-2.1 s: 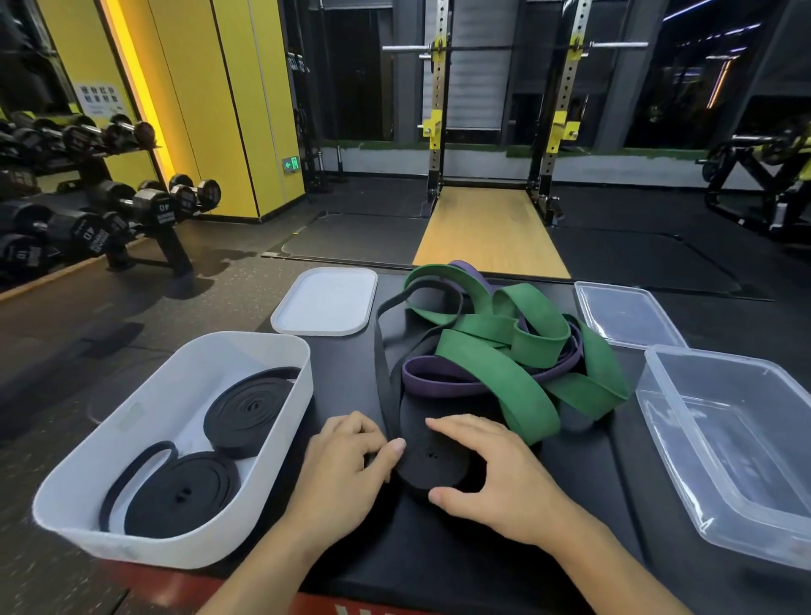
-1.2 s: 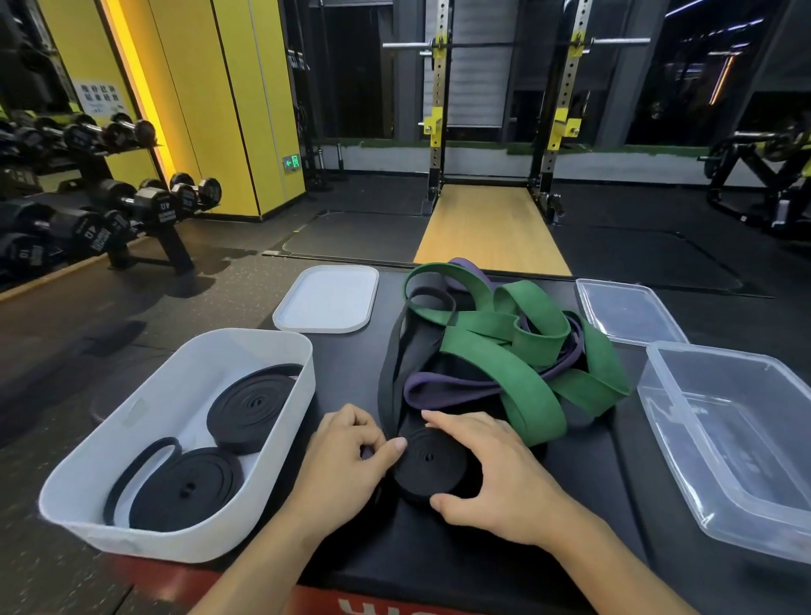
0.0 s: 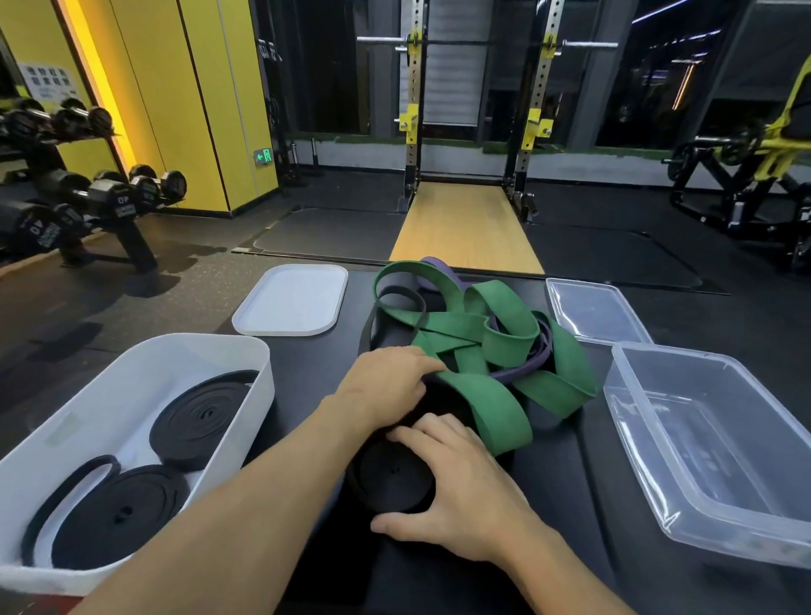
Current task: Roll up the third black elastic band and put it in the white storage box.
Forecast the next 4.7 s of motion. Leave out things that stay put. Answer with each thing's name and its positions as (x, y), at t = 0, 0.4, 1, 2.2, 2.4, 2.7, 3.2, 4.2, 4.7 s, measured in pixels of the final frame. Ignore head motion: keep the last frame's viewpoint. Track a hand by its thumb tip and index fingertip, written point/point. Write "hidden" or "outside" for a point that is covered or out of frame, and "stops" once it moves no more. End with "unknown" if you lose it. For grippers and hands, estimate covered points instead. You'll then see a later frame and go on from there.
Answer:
green elastic band: (483, 342) (500, 343) (476, 347) (476, 347) (476, 347) (476, 347) (474, 347) (479, 333) (486, 346)
purple elastic band: (517, 368) (513, 387) (506, 375) (506, 375) (506, 375) (506, 375) (525, 374) (503, 367) (529, 373)
left hand: (416, 374)/(451, 360) (468, 377)/(493, 358) (360, 382)/(375, 371) (375, 467)/(331, 486) (376, 478)/(394, 472) stops
right hand: (371, 526)/(382, 429) (372, 524)/(379, 430) (376, 523)/(384, 432) (384, 521)/(387, 421) (379, 522)/(388, 416) (394, 464)/(406, 443) (424, 429)/(447, 380) (476, 371)/(533, 370) (375, 458)/(391, 399)

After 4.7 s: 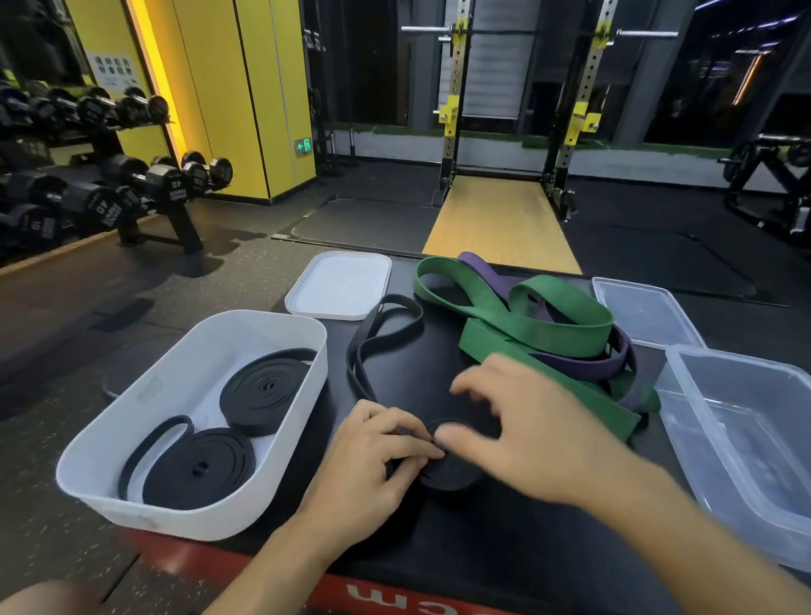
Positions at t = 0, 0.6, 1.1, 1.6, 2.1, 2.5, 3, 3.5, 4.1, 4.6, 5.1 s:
left hand: (427, 452)/(446, 451) (392, 428)/(385, 433) (428, 441)/(417, 427) (427, 439)/(399, 456) (429, 440)/(395, 446) (429, 435)/(401, 463) (416, 419)/(400, 459) (420, 431)/(396, 464) (417, 427)/(389, 471) (415, 424)/(398, 438) (414, 424)/(404, 432)
right hand: (436, 434)/(447, 383) (416, 491)/(433, 414) (425, 484)/(437, 418) (424, 481)/(436, 415) (423, 487)/(431, 412) (424, 484)/(427, 394) (429, 485)/(438, 405) (409, 489)/(444, 412) (434, 495)/(426, 407) (415, 492)/(432, 412) (419, 495)/(429, 409)

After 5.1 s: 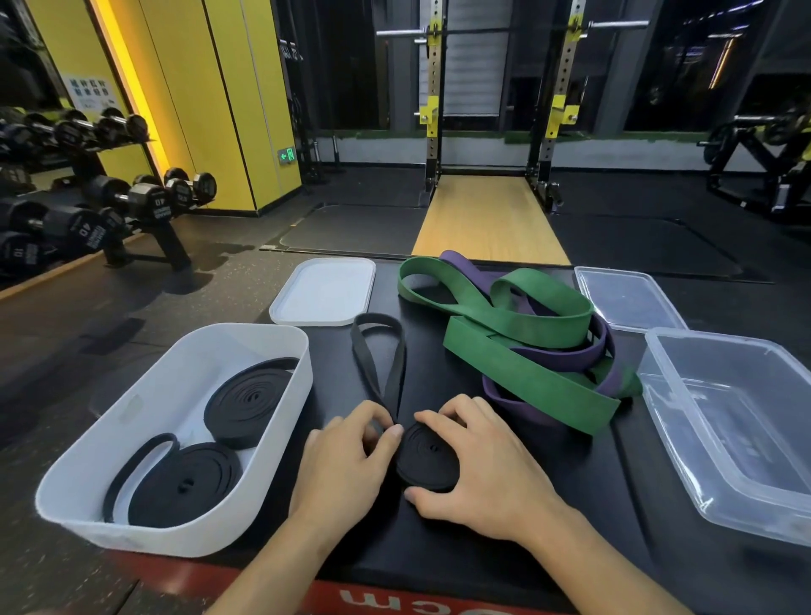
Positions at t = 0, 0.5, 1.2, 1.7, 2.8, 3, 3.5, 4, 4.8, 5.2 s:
left hand: (398, 425)/(389, 433) (401, 434)/(401, 417) (398, 433)/(400, 430) (391, 423)/(384, 434) (392, 425)/(402, 414) (392, 430)/(405, 419) (386, 430)/(399, 425) (386, 433)/(401, 428) (396, 439)/(405, 417) (426, 466)/(404, 421)
right hand: (405, 495)/(413, 409) (394, 490)/(413, 404) (418, 491)/(424, 383) (419, 492)/(434, 382) (406, 489)/(422, 401) (413, 488)/(421, 397) (418, 492)/(421, 395) (399, 500)/(425, 405) (413, 495)/(438, 381) (408, 504)/(444, 365)

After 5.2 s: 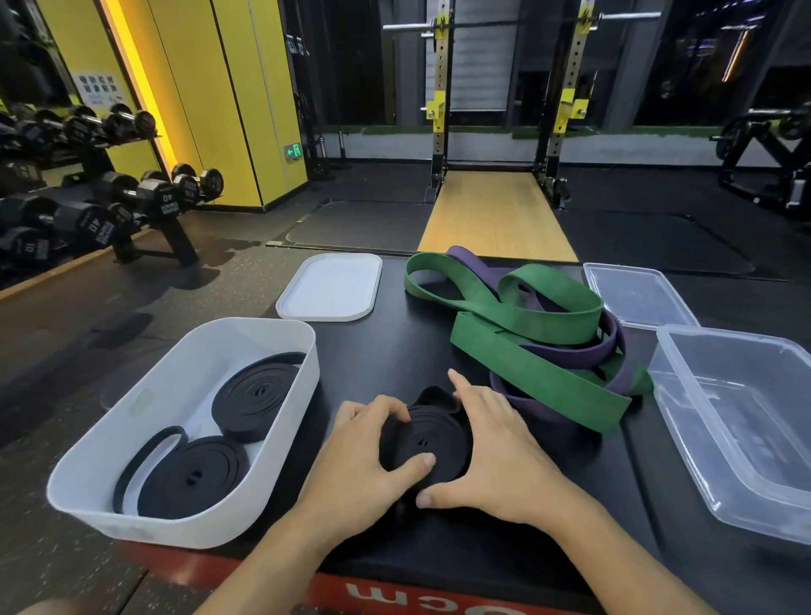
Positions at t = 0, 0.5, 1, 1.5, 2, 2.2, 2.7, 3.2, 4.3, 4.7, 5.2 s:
black elastic band: (427, 441) (422, 442) (412, 440) (415, 431) (413, 430) (410, 432) (408, 435) (414, 413) (218, 342) (233, 374) (244, 370)
left hand: (433, 461)/(411, 416) (429, 457)/(412, 393) (388, 413)/(391, 403) (416, 432)/(404, 377) (401, 425)/(394, 380) (402, 423)/(393, 384) (378, 384)/(396, 391) (392, 404)/(383, 377) (216, 352)/(238, 307) (228, 382)/(253, 346) (245, 370)/(244, 342)
right hand: (415, 499)/(451, 361) (415, 505)/(432, 406) (424, 505)/(429, 399) (425, 493)/(437, 394) (424, 492)/(431, 389) (422, 493)/(429, 388) (423, 498)/(428, 389) (426, 476)/(446, 373) (238, 413)/(267, 319) (226, 401)/(301, 401) (234, 398)/(294, 390)

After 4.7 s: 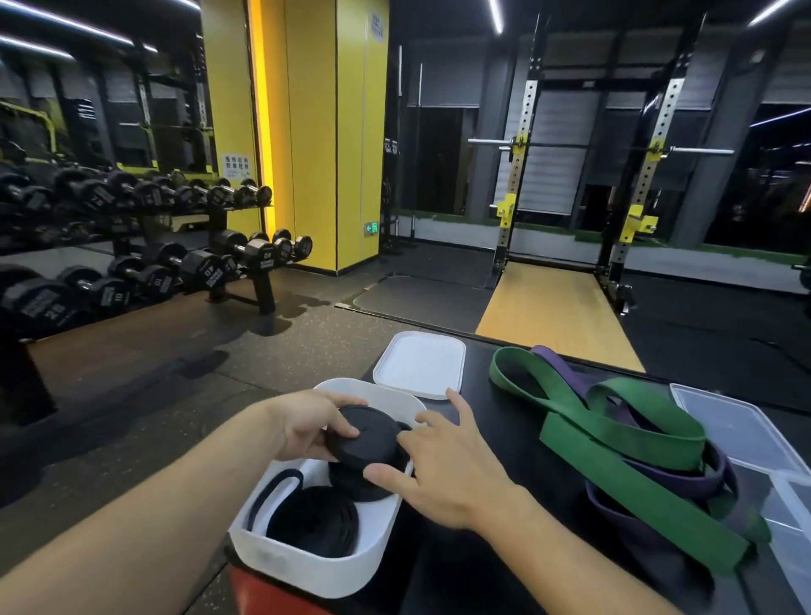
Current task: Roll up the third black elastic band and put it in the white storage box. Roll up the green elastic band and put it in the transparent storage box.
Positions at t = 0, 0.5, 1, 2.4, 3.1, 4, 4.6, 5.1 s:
green elastic band: (621, 444) (621, 444) (621, 444) (606, 433) (642, 398) (549, 459) (557, 458) (563, 462)
purple elastic band: (672, 482) (672, 482) (672, 482) (672, 482) (619, 440) (610, 408) (644, 399) (638, 322)
left hand: (347, 440)/(369, 410) (361, 432)/(360, 405) (364, 423)/(371, 409) (549, 397)/(553, 407) (628, 378)/(638, 323) (487, 488)/(517, 448) (488, 488)/(520, 458) unknown
right hand: (369, 460)/(414, 472) (372, 459)/(404, 461) (379, 456)/(402, 455) (613, 469)/(637, 457) (648, 317)/(649, 331) (639, 526)/(627, 504) (702, 416)/(677, 401) (660, 327)/(670, 310)

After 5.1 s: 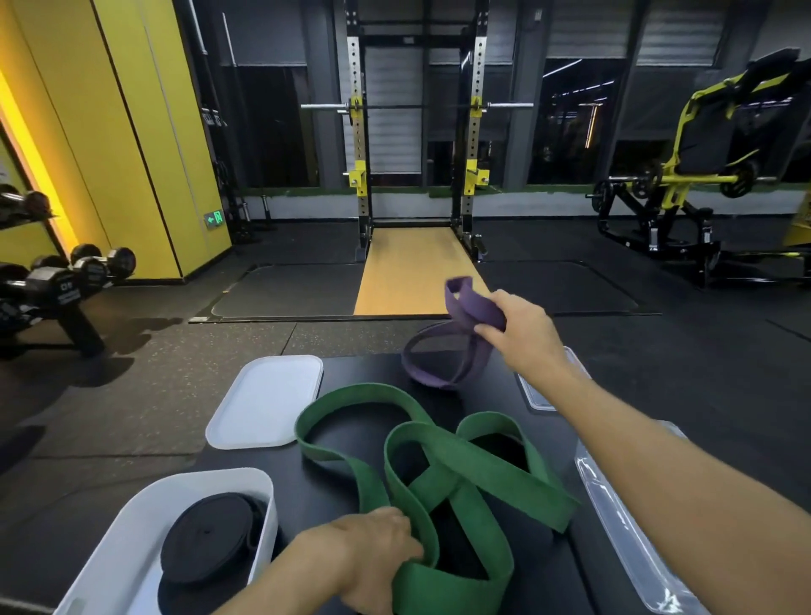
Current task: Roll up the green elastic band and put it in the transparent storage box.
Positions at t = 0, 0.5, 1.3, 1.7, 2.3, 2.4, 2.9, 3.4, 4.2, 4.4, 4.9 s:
green elastic band: (426, 472) (431, 475) (417, 505) (415, 505) (437, 510) (437, 498) (461, 472) (464, 490) (459, 521) (454, 531) (441, 536)
purple elastic band: (459, 332) (485, 374) (503, 391) stops
right hand: (479, 328)/(484, 310) (526, 414)/(535, 398) (461, 518)/(496, 501) (439, 513)/(405, 417) (472, 447)/(436, 455) (475, 439)/(447, 438) (481, 455)/(469, 437) (496, 546)/(473, 537) outside/(451, 582) (433, 512)/(451, 494) (420, 467)/(416, 464)

